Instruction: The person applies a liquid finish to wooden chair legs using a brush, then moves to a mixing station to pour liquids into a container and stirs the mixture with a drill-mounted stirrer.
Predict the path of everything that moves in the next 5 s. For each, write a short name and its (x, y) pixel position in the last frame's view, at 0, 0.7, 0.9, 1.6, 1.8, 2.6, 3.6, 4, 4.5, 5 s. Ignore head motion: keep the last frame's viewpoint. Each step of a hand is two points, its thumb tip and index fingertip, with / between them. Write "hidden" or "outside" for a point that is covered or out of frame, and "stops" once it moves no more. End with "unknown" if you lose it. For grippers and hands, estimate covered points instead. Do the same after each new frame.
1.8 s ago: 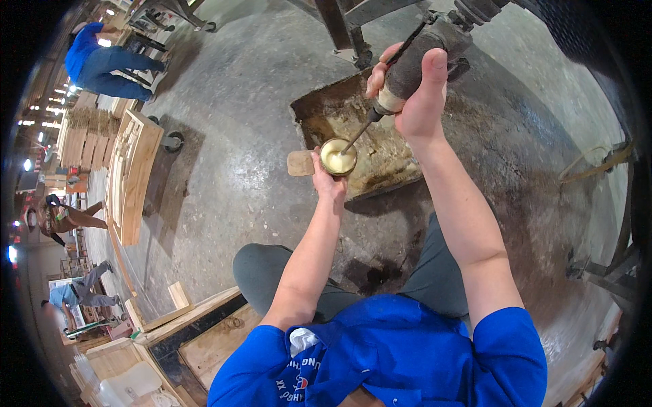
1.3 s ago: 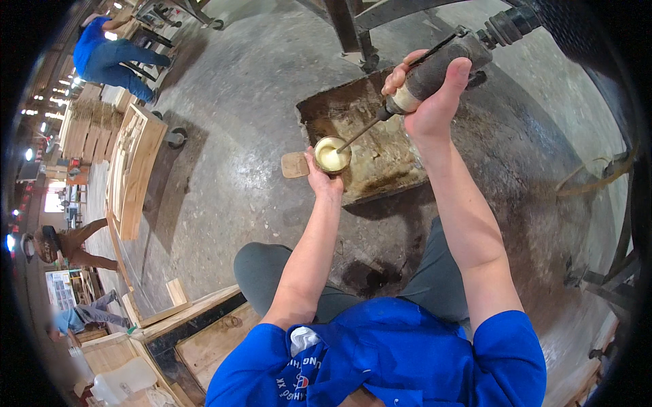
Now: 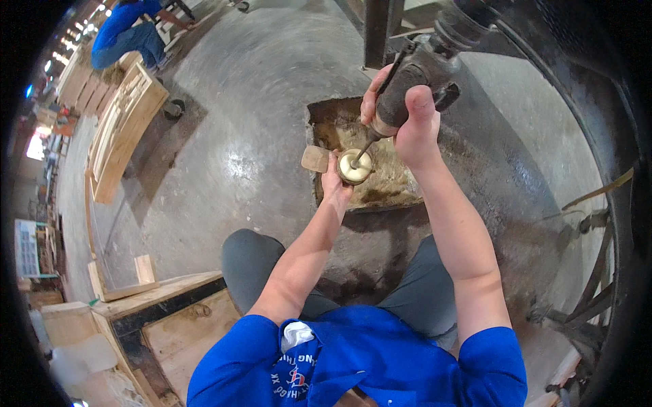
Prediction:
pneumatic drill with stirrer: (399, 100) (316, 101) (330, 102) (343, 113) (344, 111) (343, 110) (345, 110) (345, 108) (349, 105) (365, 77)
right hand: (423, 93)/(375, 85) (303, 116)/(303, 102) (323, 113)/(314, 99) (351, 117)/(326, 99) (355, 115)/(326, 98) (355, 117)/(324, 97) (358, 114)/(328, 99) (358, 110)/(329, 97) (363, 104)/(332, 96) (383, 47)/(354, 68)

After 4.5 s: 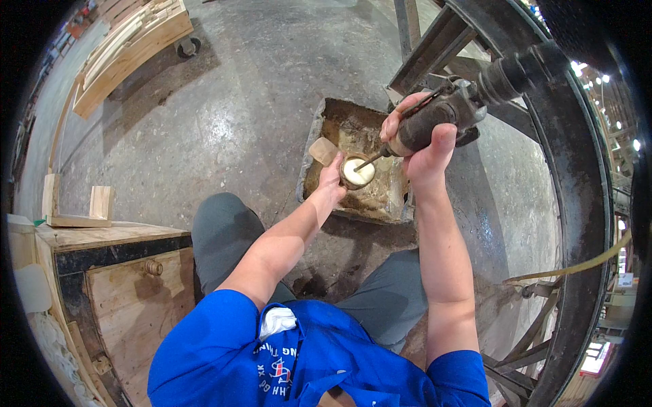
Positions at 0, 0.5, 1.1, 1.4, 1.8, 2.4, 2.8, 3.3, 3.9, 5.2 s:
pneumatic drill with stirrer: (425, 122) (438, 105) (429, 113) (434, 116) (434, 118) (428, 118) (427, 118) (426, 115) (447, 111) (426, 122)
left hand: (340, 150)/(346, 152) (347, 153)/(352, 154) (339, 151)/(345, 151) (340, 151)/(345, 152) (342, 154)/(347, 156) (341, 156)/(348, 159) (346, 157)/(349, 159) (351, 160)/(354, 163) (345, 153)/(349, 154) (339, 151)/(344, 152)
right hand: (451, 130)/(403, 105) (472, 96)/(425, 92) (459, 109)/(414, 98) (467, 112)/(419, 100) (464, 116)/(416, 103) (460, 116)/(411, 103) (457, 115)/(409, 103) (457, 108)/(411, 101) (485, 100)/(437, 96) (467, 120)/(416, 102)

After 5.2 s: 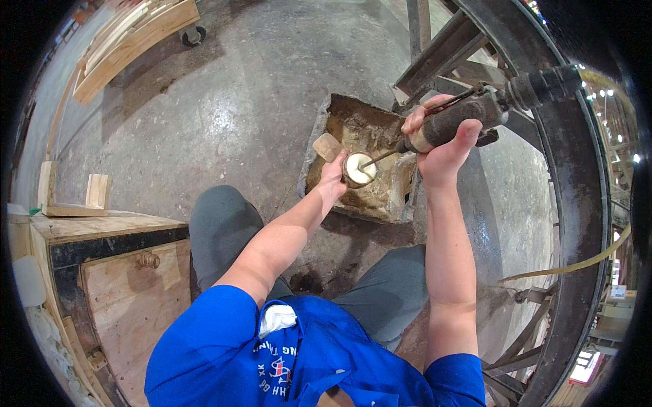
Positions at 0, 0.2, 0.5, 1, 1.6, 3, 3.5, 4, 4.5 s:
pneumatic drill with stirrer: (440, 126) (441, 127) (444, 126) (443, 127) (442, 127) (454, 127) (457, 127) (469, 132) (470, 145)

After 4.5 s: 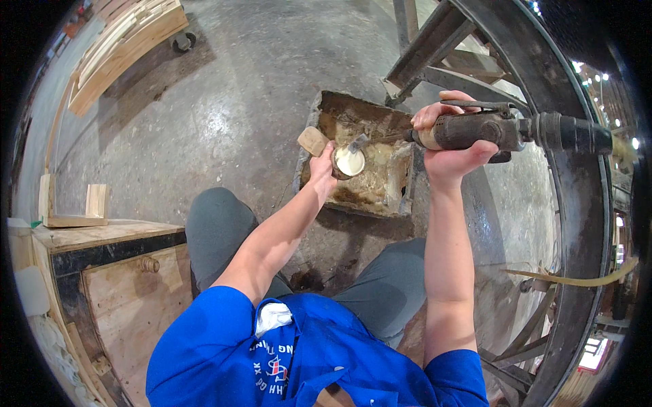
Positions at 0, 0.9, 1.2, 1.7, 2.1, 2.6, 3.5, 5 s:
glue cup with wooden handle: (347, 162) (268, 117) (292, 109) (320, 177) (335, 267) hidden hidden hidden
pneumatic drill with stirrer: (458, 132) (422, 153) (415, 163) (395, 187) (395, 187) hidden hidden hidden
left hand: (331, 141)/(333, 140) (247, 100)/(262, 93) (269, 91)/(288, 87) (292, 143)/(303, 137) (227, 303)/(265, 247) unknown
right hand: (500, 153)/(441, 91) (449, 141)/(438, 139) (431, 157)/(415, 154) (406, 180)/(388, 186) (416, 203)/(407, 217) unknown

